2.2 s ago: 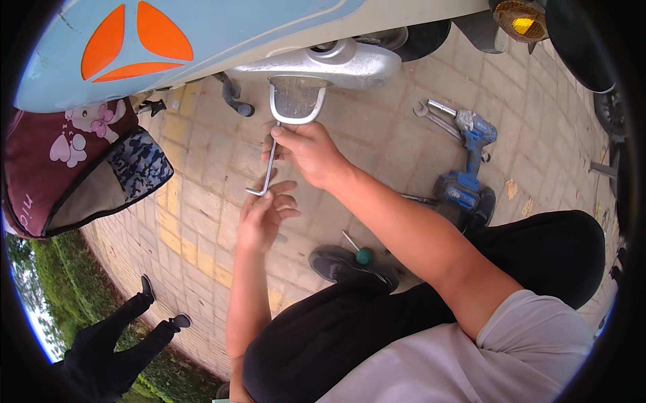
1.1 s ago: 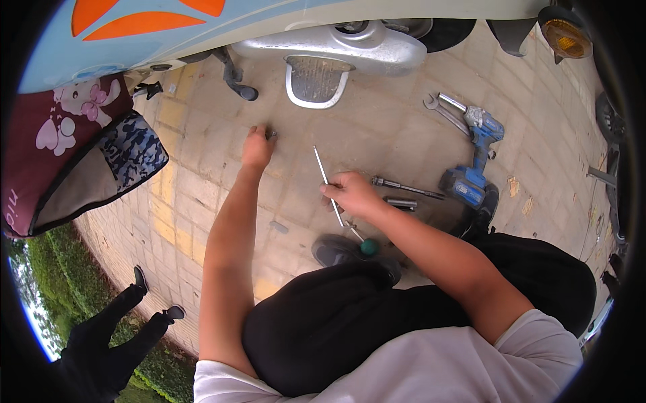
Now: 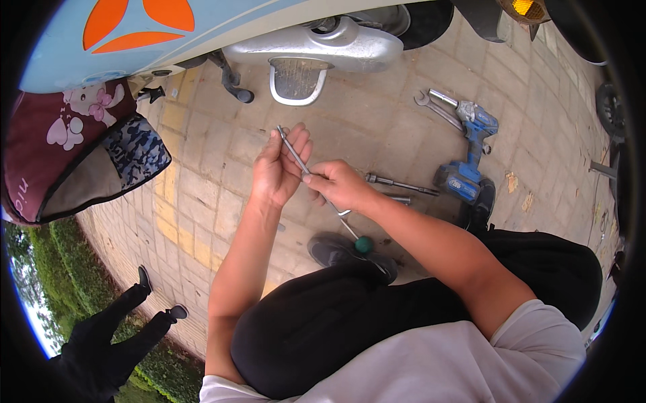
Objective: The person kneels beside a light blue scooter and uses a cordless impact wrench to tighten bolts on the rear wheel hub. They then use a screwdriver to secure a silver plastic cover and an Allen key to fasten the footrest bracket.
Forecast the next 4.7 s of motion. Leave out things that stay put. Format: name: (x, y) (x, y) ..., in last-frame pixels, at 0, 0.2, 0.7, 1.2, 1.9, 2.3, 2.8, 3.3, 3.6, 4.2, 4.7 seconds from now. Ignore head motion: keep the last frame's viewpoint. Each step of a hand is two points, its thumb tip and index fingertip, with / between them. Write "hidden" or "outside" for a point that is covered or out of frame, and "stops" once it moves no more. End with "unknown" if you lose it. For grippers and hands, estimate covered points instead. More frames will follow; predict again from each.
silver L-shaped Allen key: (306, 170) (308, 170) (322, 149) (315, 153) (297, 154) (290, 152) (287, 153) (292, 150) (291, 152) (293, 156) (295, 150)
small metal bolt: (279, 127) (287, 126) (315, 98) hidden hidden hidden hidden hidden hidden hidden hidden
left hand: (273, 132)/(287, 130) (280, 126)/(295, 128) (310, 102)/(327, 100) (306, 99)/(320, 109) (278, 178)/(303, 172) (291, 180)/(275, 161) (271, 192)/(296, 173) (276, 179)/(304, 174) (275, 179)/(305, 163) (303, 190)/(314, 176) (288, 179)/(295, 164)
right hand: (302, 178)/(310, 191) (307, 177)/(313, 191) (314, 143)/(314, 155) (307, 134)/(304, 149) (295, 128)/(289, 142) (292, 123)/(284, 133) (291, 118)/(276, 126) (295, 118)/(281, 127) stops

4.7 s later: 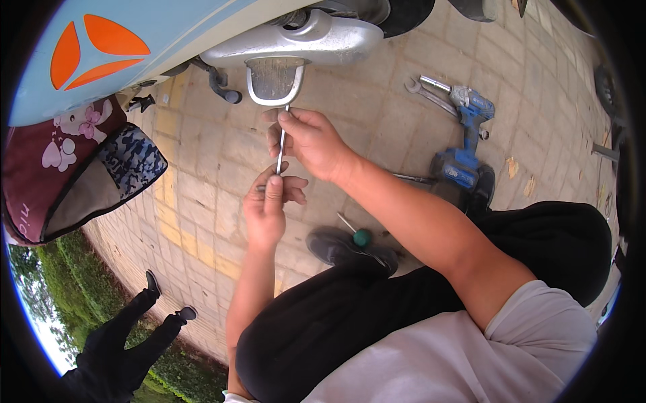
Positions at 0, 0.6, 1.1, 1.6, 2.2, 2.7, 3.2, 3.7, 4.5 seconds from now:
left hand: (277, 179)/(284, 162) (266, 173)/(262, 152) (282, 181)/(272, 163) (273, 176)/(264, 151) (296, 196)/(296, 166) (245, 178)/(287, 168) (274, 169)/(274, 164) (281, 185)/(282, 171) (248, 169)/(288, 167)

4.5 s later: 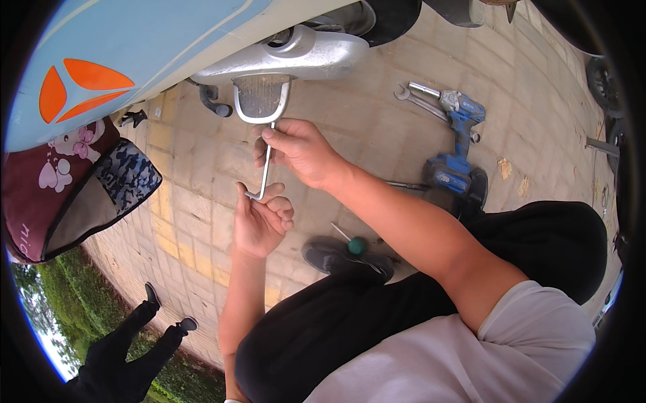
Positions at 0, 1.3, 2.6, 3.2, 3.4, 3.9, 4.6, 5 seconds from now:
left hand: (240, 184)/(279, 181) (284, 183)/(285, 176) (249, 185)/(272, 176) (252, 194)/(289, 178) (248, 190)/(270, 198) (279, 194)/(291, 202) (260, 173)/(275, 175) (266, 180)/(280, 177)
right hand: (266, 130)/(253, 137) (272, 128)/(262, 137) (268, 133)/(254, 135) (268, 129)/(255, 134) (270, 130)/(254, 135) (275, 126)/(258, 131) (255, 136)/(255, 144) (261, 121)/(253, 108)

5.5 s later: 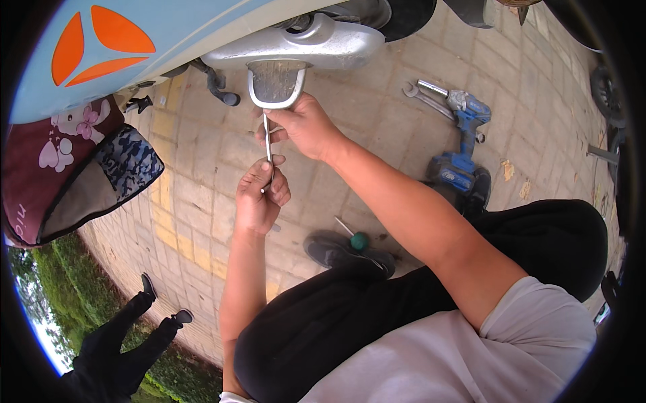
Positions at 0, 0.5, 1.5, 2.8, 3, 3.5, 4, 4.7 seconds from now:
silver L-shaped Allen key: (268, 149) (270, 148) (315, 144) (291, 144) (292, 143) (270, 142) (266, 142) (272, 147)
left hand: (266, 163)/(281, 161) (262, 161)/(277, 159) (249, 72)/(265, 64) (242, 88)/(262, 83) (245, 93)/(267, 80) (226, 135)/(244, 129) (256, 169)/(251, 162) (283, 171)/(278, 170)
right hand: (267, 108)/(259, 102) (272, 109)/(268, 100) (297, 115)/(293, 110) (265, 101)/(265, 104) (267, 102)/(264, 102) (265, 101)/(262, 95) (255, 134)/(247, 134) (261, 128)/(252, 128)

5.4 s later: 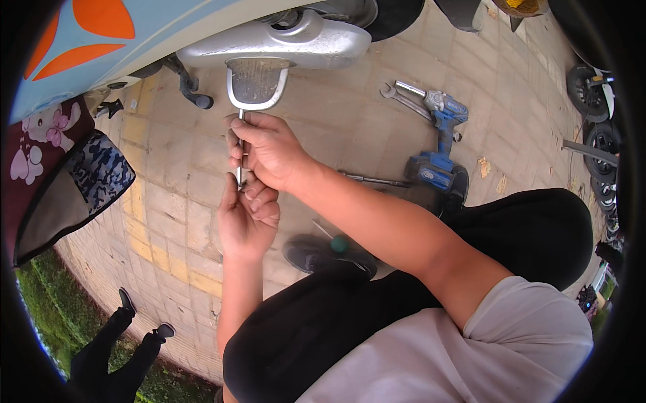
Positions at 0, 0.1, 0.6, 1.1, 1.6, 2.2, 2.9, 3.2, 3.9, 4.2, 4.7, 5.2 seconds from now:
silver L-shaped Allen key: (240, 151) (237, 154) (228, 148) (253, 171) (276, 222) (276, 222) (289, 183) (296, 163) (346, 168) (380, 125) (422, 69) (424, 18)
blue cordless impact wrench: (444, 140) (444, 140) (444, 140) (444, 140) (444, 140) (444, 140) (452, 140) (476, 124) (498, 89) (482, 62) (542, 76) outside
screwdriver with green ball handle: (337, 242) (337, 242) (337, 242) (337, 242) (337, 242) (340, 242) (413, 204) (409, 192) (399, 167) (497, 161) (391, 53) outside
long steel socket extension bar: (376, 180) (376, 180) (376, 180) (376, 180) (376, 180) (376, 180) (376, 180) (373, 190) (396, 178) (494, 165) (374, 47) outside
chrome deep socket: (375, 193) (375, 193) (375, 193) (365, 196) (356, 199) (478, 141) (478, 138) (501, 125) (517, 82) (496, 57) (556, 72) outside
silver combination wrench: (422, 111) (422, 111) (422, 111) (422, 111) (422, 111) (422, 111) (422, 111) (422, 111) (422, 111) (422, 111) (422, 111) (422, 161)
left hand: (232, 176)/(243, 180) (233, 174)/(242, 177) (220, 174)/(234, 176) (240, 193)/(252, 191) (334, 241)/(328, 224) (340, 247)/(333, 234) (405, 217)/(399, 207) (351, 188)/(352, 179) (394, 182)/(388, 174) (489, 171)/(484, 165) (396, 41)/(401, 44) (410, 166)/(393, 174)
right hand: (235, 122)/(227, 126) (237, 114)/(228, 123) (236, 120)/(225, 122) (249, 177)/(259, 184) (359, 204)/(360, 196) (459, 153)/(463, 155) (454, 140)/(448, 135) (476, 128)/(474, 126) (497, 89)/(495, 86) (481, 63)/(479, 59) (542, 77)/(540, 73) outside

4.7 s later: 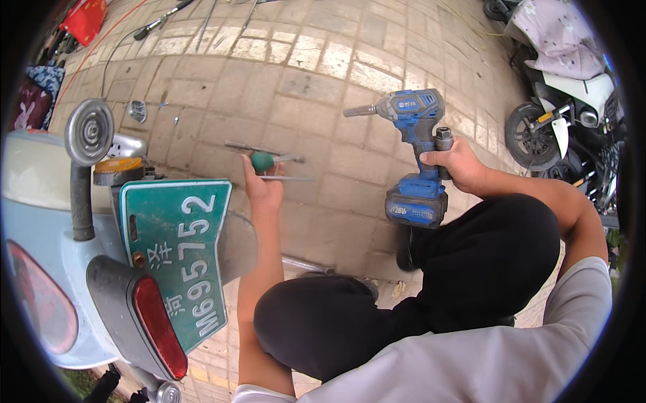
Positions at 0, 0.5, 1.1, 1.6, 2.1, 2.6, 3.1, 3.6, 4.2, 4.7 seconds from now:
silver L-shaped Allen key: (286, 178) (283, 122) stops
blue cordless impact wrench: (425, 154) (331, 57) (258, 12) stops
screwdriver with green ball handle: (263, 161) (221, 64) stops
long steel socket extension bar: (262, 150) (200, 36) stops
chrome deep socket: (443, 144) (344, 41) (274, 36) (228, 39) stops
silver combination wrench: (313, 266) (300, 270) (285, 213) (240, 98) (194, 158) (226, 176) (215, 125) (193, 159) (179, 152) (195, 159)
left hand: (249, 158)/(260, 157) (294, 269)/(280, 276) (301, 212)/(298, 220) (258, 108)/(252, 116) (237, 228)/(232, 240) (308, 262)/(286, 283) (160, 197)/(158, 197) (213, 204)/(209, 206) (202, 239)/(202, 270) (197, 233)/(200, 266)
right hand: (423, 157)/(423, 150) (326, 57)/(328, 54) (251, 13)/(258, 10) (221, 109)/(229, 115) (193, 165)/(189, 166) (181, 178)/(194, 192) (194, 135)/(203, 143) (191, 169)/(185, 171) (181, 168)/(172, 171) (182, 177)/(186, 178)

